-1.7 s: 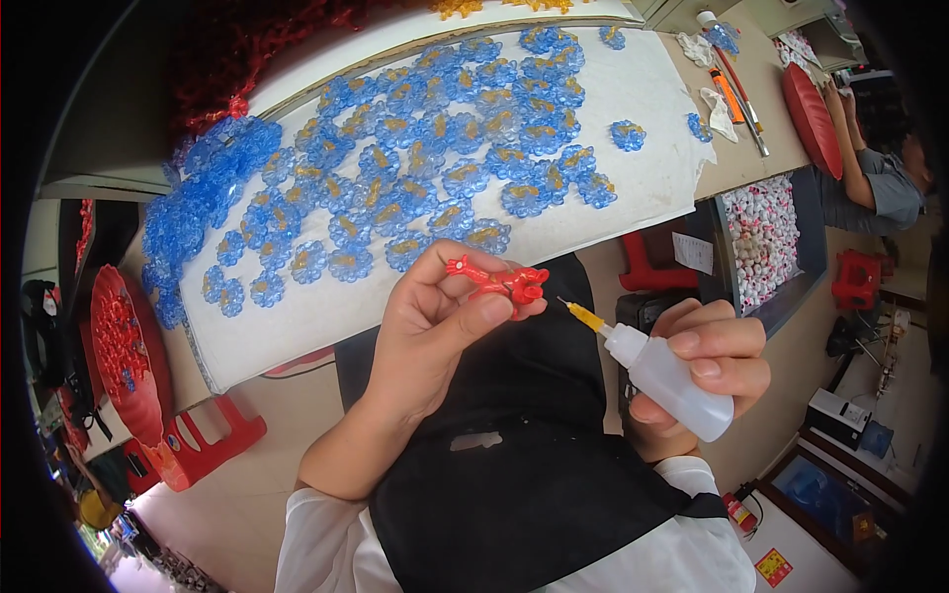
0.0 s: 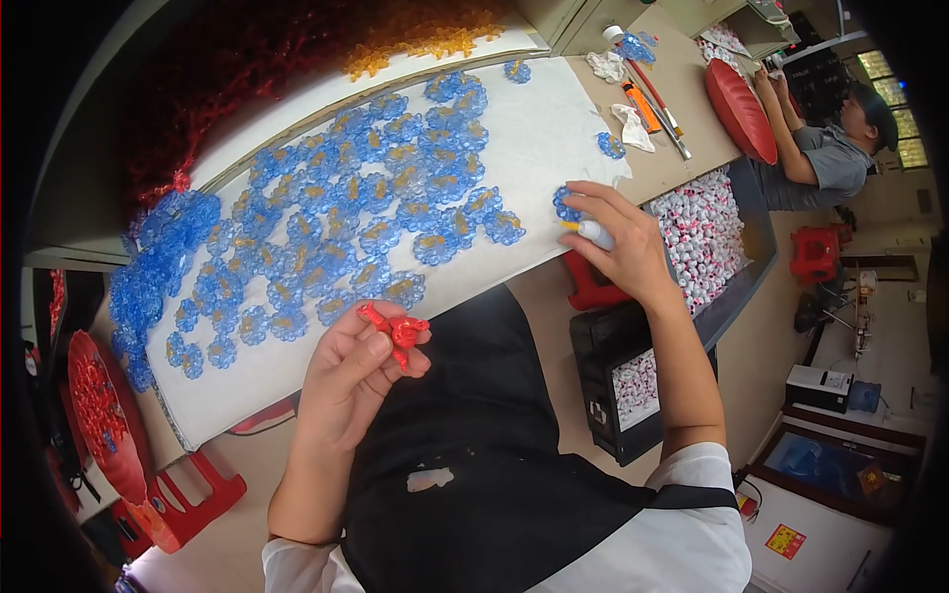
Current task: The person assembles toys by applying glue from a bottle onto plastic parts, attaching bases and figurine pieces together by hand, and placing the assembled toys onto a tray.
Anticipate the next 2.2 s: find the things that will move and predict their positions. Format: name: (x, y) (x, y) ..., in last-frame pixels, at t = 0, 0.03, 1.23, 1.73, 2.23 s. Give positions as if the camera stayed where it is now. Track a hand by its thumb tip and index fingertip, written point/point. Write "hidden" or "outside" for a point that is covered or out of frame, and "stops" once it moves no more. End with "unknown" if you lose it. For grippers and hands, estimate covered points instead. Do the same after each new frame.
red plastic figurine: (399, 332) (403, 331) (465, 371) stops
white glue bottle with yellow nozzle: (596, 234) (595, 240) (570, 367) (574, 370) (573, 384)
blue flower-shaped plastic base: (568, 203) (567, 208) (513, 382) (513, 382) (507, 392)
left hand: (373, 335)/(393, 309) (375, 334)/(397, 309) (460, 383)/(473, 355) (470, 386)/(478, 355) (474, 386)/(481, 356)
right hand: (572, 233)/(575, 203) (574, 239)/(575, 208) (516, 382)/(510, 360) (522, 376)/(513, 357) (524, 386)/(513, 368)

